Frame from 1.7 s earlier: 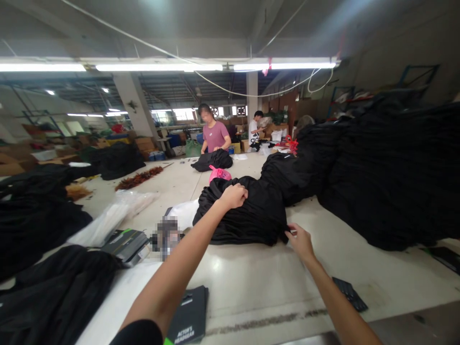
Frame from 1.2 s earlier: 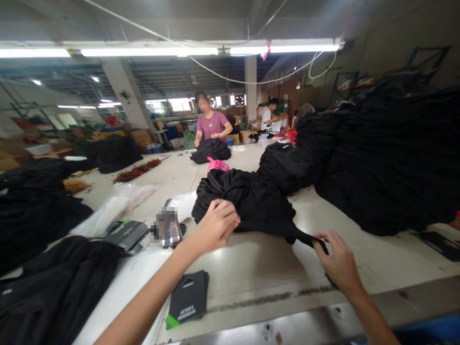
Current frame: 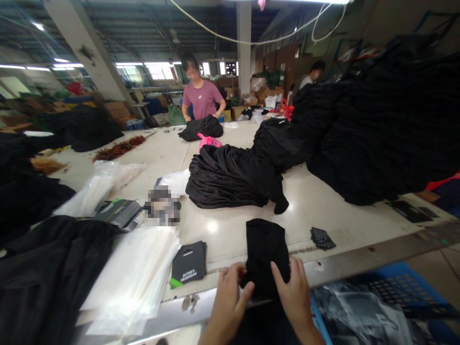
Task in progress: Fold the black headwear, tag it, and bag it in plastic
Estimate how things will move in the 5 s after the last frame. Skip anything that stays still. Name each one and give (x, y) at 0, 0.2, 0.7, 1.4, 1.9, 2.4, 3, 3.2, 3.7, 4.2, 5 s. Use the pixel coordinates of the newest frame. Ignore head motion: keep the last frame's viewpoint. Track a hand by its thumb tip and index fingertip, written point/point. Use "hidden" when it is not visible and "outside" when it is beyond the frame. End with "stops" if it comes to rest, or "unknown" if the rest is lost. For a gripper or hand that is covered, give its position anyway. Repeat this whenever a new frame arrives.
black headwear: (267, 257) (266, 256) (266, 254) (262, 252) (262, 252) (262, 252) (262, 252) (260, 256) (260, 265) (265, 273) (262, 281)
black and green header card: (188, 265) (188, 265) (188, 265) (190, 263) (189, 266) (268, 253) (262, 251) (262, 253) (257, 264) (262, 270) (262, 280)
small black tag: hidden hidden hidden (319, 234) (320, 235) (306, 235) (264, 250) (267, 250) (258, 268) (262, 282) (264, 286)
translucent plastic bag: hidden hidden hidden hidden hidden hidden hidden hidden (138, 274) (157, 261) (254, 239)
left hand: (249, 284)/(248, 272) (249, 277)/(264, 262) (253, 257)/(254, 247) (194, 279)/(200, 259) (182, 287)/(190, 278) (256, 264)/(269, 259) (255, 272)/(268, 250) (252, 274)/(267, 251) (147, 266)/(145, 262) (179, 272)/(181, 271) (242, 257)/(249, 238)
right hand: (277, 266)/(283, 262) (279, 283)/(277, 260) (280, 254)/(280, 246) (319, 232)/(315, 227) (320, 231)/(323, 229) (307, 236)/(306, 230) (273, 247)/(266, 246) (270, 247)/(274, 240) (262, 260)/(262, 253) (270, 275)/(266, 265) (267, 278)/(261, 277)

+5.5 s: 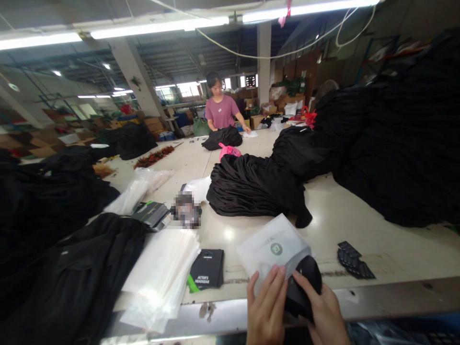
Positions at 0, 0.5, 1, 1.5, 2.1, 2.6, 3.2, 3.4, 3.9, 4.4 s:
black headwear: (299, 286) (275, 265) (260, 271) hidden hidden hidden hidden hidden hidden hidden
black headwear: hidden hidden hidden (260, 176) (277, 240) (272, 269) (288, 270) (289, 268) (298, 276) (292, 273)
translucent plastic bag: (275, 254) (273, 263) (262, 278) hidden hidden hidden hidden hidden hidden hidden
left hand: (281, 302)/(292, 283) (254, 276)/(268, 257) (287, 273)/(294, 276) (258, 194)/(267, 185) (237, 274)/(251, 266) (232, 264)/(246, 243) (269, 302)/(263, 276) (270, 288)/(282, 270) (295, 277)/(288, 252) (218, 285)/(234, 260)
right hand: (293, 272)/(291, 269) (303, 268)/(301, 258) (300, 283)/(298, 288) (360, 258)/(364, 256) (342, 255)/(338, 248) (289, 234)/(289, 226) (303, 288)/(305, 286) (302, 309)/(299, 282) (311, 267)/(313, 266) unknown

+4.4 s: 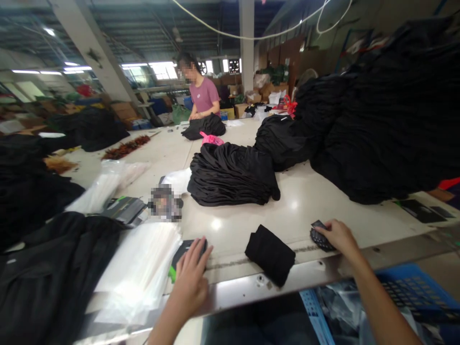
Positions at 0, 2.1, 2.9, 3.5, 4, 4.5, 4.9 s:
black headwear: (270, 254) (271, 262) (286, 284) (259, 303) (273, 299) (264, 266) (250, 265)
black and green header card: (188, 259) (264, 261) (282, 284) (259, 312) hidden hidden hidden
small black tag: hidden (272, 248) (300, 281) (273, 299) hidden hidden hidden
translucent plastic bag: hidden (138, 266) (244, 274) (262, 260) (256, 254) (253, 264) (251, 267)
left hand: (200, 273)/(215, 248) (148, 268)/(145, 261) (259, 297)/(263, 297) (244, 275)/(251, 255) (254, 307)/(266, 292) (265, 303)/(273, 293) (224, 278)/(236, 273)

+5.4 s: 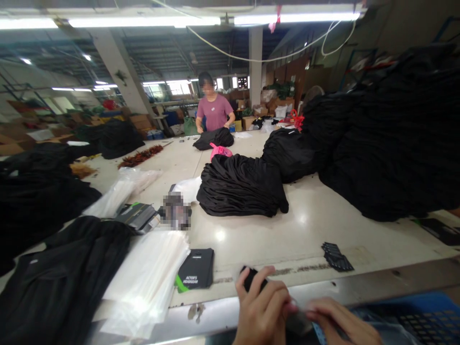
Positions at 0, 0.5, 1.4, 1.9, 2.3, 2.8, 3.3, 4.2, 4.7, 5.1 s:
black headwear: hidden (249, 176) (255, 225) (268, 296) (267, 270) (277, 284) (282, 272) (278, 274) stops
black and green header card: (195, 269) (195, 269) (195, 269) (195, 269) (195, 269) (195, 269) (195, 269) (195, 269) (222, 271) (246, 273)
left hand: (285, 294)/(286, 299) (247, 191)/(250, 185) (226, 253)/(232, 248) (217, 344)/(224, 341) (235, 253)/(239, 243) (255, 320)/(264, 310) (262, 290)/(274, 275) (263, 290)/(271, 268) unknown

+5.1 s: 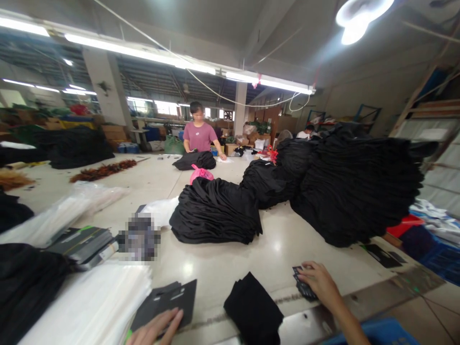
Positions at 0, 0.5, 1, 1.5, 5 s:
black and green header card: (222, 304) (255, 305) (254, 310) (253, 317) hidden

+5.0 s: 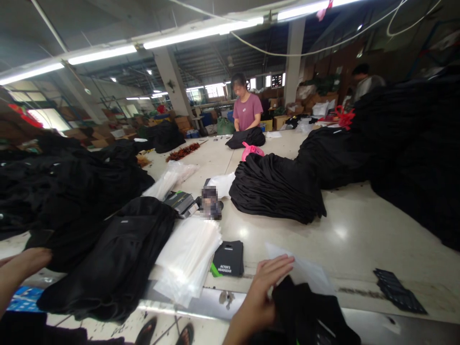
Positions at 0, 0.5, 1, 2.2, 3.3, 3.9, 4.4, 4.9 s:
black headwear: hidden hidden hidden (286, 174) (310, 282) (301, 287) (313, 279) (312, 286)
translucent plastic bag: (302, 271) (319, 285) (296, 280) hidden hidden hidden hidden hidden
left hand: (291, 294)/(298, 270) (322, 333)/(333, 328) (292, 313)/(304, 289) (286, 184)/(288, 183) (261, 260)/(264, 259) (284, 300)/(286, 293) (294, 285)/(306, 276) (296, 267)/(292, 253)

